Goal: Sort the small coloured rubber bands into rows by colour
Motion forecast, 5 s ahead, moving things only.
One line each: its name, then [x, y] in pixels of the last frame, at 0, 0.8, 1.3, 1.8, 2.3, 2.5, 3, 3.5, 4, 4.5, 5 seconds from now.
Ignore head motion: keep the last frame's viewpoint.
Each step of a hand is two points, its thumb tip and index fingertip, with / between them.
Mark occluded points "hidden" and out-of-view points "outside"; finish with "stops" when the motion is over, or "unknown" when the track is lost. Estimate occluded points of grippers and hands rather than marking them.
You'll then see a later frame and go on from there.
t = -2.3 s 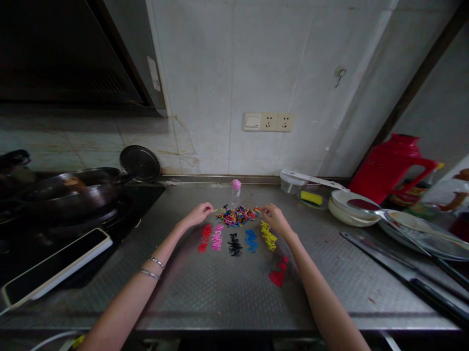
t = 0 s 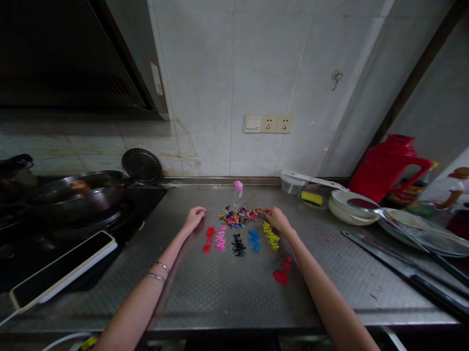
yellow rubber band: hidden hidden hidden [221, 216] [221, 214] [222, 207] [252, 221] [266, 229] hidden hidden hidden
left hand: [203, 213]/[207, 211] [203, 213]/[207, 212] [205, 214]/[209, 212] [218, 217]/[222, 215] [219, 214]/[220, 215] [220, 210]/[221, 211] [248, 223]/[251, 225] [263, 230]/[266, 230] [219, 215]/[220, 216] [209, 215]/[211, 216] [209, 217]/[211, 217]
right hand: [266, 214]/[263, 212] [268, 213]/[266, 213] [270, 221]/[267, 220] [273, 221]/[269, 220] [275, 221]/[270, 221] [275, 221]/[270, 221] [274, 221]/[270, 221] [276, 221]/[271, 220] [275, 222]/[270, 221] [270, 222]/[266, 222] [258, 221]/[254, 221]

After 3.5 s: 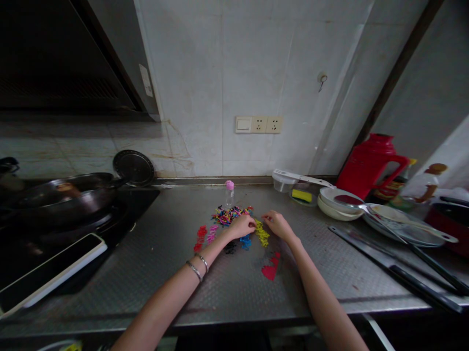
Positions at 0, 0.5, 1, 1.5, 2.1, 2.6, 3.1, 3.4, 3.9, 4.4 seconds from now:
pink rubber band: hidden hidden hidden hidden hidden hidden [220, 217] [220, 218] [212, 225] hidden
left hand: [253, 228]/[257, 228] [210, 215]/[212, 216] [201, 216]/[203, 216] [200, 217]/[203, 217] [201, 217]/[204, 217] [206, 219]/[209, 219] [220, 222]/[223, 220] [220, 220]/[221, 221] [211, 225]/[213, 226] [209, 224]/[211, 225]
right hand: [266, 219]/[262, 218] [265, 220]/[261, 220] [260, 220]/[257, 220] [249, 219]/[245, 219] [248, 219]/[245, 220] [252, 223]/[248, 221] [255, 222]/[252, 221] stops

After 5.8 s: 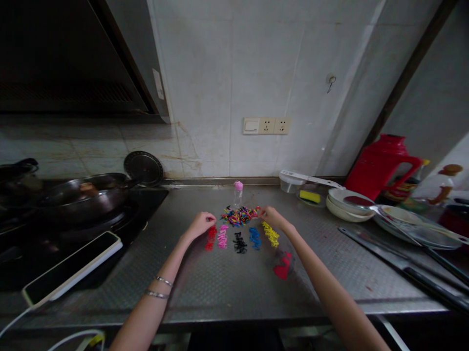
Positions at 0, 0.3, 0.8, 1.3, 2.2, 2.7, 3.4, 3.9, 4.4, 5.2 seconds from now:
blue rubber band: [258, 215] [254, 227] hidden hidden hidden hidden hidden hidden hidden hidden
yellow rubber band: hidden hidden hidden [224, 209] [231, 208] [265, 221] hidden hidden hidden hidden
pink rubber band: hidden hidden hidden hidden hidden hidden hidden hidden [254, 214] [224, 228]
left hand: [215, 221]/[217, 222] [215, 221]/[217, 223] [215, 220]/[217, 221] [222, 211]/[226, 210] [229, 208]/[231, 209] [262, 223]/[265, 224] [220, 208]/[221, 210] [217, 211]/[218, 213] stops
right hand: [262, 216]/[260, 219] [258, 225]/[256, 228] [261, 223]/[257, 224] [264, 220]/[260, 220] [270, 216]/[266, 216] [274, 216]/[270, 215] [273, 218]/[268, 217] [266, 219]/[261, 217] [260, 218]/[254, 218] [231, 230]/[223, 229]

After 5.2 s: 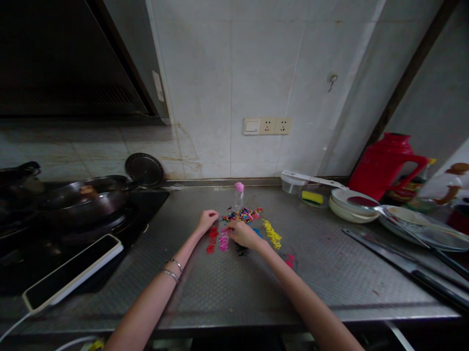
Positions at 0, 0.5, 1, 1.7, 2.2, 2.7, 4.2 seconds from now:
blue rubber band: hidden [224, 218] [222, 218] [255, 238] hidden hidden hidden
pink rubber band: hidden hidden hidden hidden hidden [260, 215] [224, 249]
left hand: [218, 215]/[220, 216] [223, 219]/[222, 218] [221, 218]/[220, 219] [255, 240]/[255, 241] [227, 215]/[227, 218] [210, 212]/[210, 213] [211, 212]/[212, 213]
right hand: [232, 232]/[224, 231] [267, 222]/[261, 220] [274, 224]/[268, 222] [275, 224]/[269, 222] [271, 225]/[266, 223] [261, 218]/[259, 218] [226, 250]/[225, 252]

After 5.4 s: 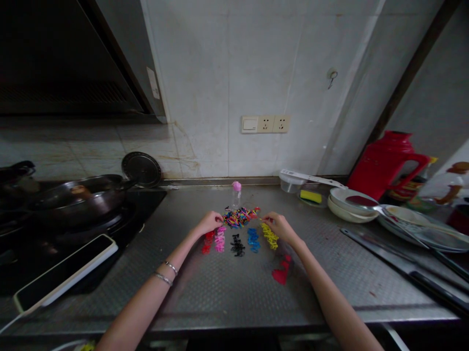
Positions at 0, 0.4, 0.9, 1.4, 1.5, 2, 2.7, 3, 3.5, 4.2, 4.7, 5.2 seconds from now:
yellow rubber band: [224, 220] [228, 218] [262, 221] hidden hidden hidden hidden hidden hidden hidden hidden hidden
red rubber band: hidden hidden hidden hidden hidden hidden [254, 214] [253, 211] [212, 231] hidden hidden hidden
left hand: [223, 224]/[224, 224] [227, 221]/[228, 222] [260, 224]/[262, 225] [229, 208]/[229, 205] [220, 208]/[220, 206] [213, 209]/[213, 208] [213, 209]/[214, 210] [213, 210]/[214, 210] [213, 210]/[213, 210] [214, 212]/[215, 212] [219, 221]/[218, 221] [219, 217]/[220, 217]
right hand: [265, 221]/[262, 221] [268, 220]/[265, 221] [274, 218]/[270, 218] [275, 219]/[271, 219] [274, 219]/[271, 219] [271, 222]/[269, 222] [258, 216]/[255, 216] [259, 212]/[255, 212] [219, 233]/[213, 232] [260, 213]/[256, 211] [263, 217]/[259, 215] [267, 214]/[264, 214]

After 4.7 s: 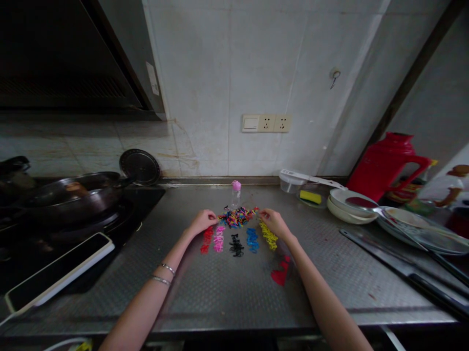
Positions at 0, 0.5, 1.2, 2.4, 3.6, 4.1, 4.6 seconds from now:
yellow rubber band: [219, 219] [219, 215] [272, 238] hidden hidden hidden hidden
left hand: [218, 220]/[217, 221] [218, 216]/[218, 217] [270, 238]/[272, 237] [207, 211]/[209, 212] stops
right hand: [263, 217]/[259, 215] [267, 214]/[263, 214] [271, 215]/[267, 213] [256, 214]/[255, 212] [260, 212]/[256, 210] [262, 208]/[257, 205] [257, 208]/[254, 208]

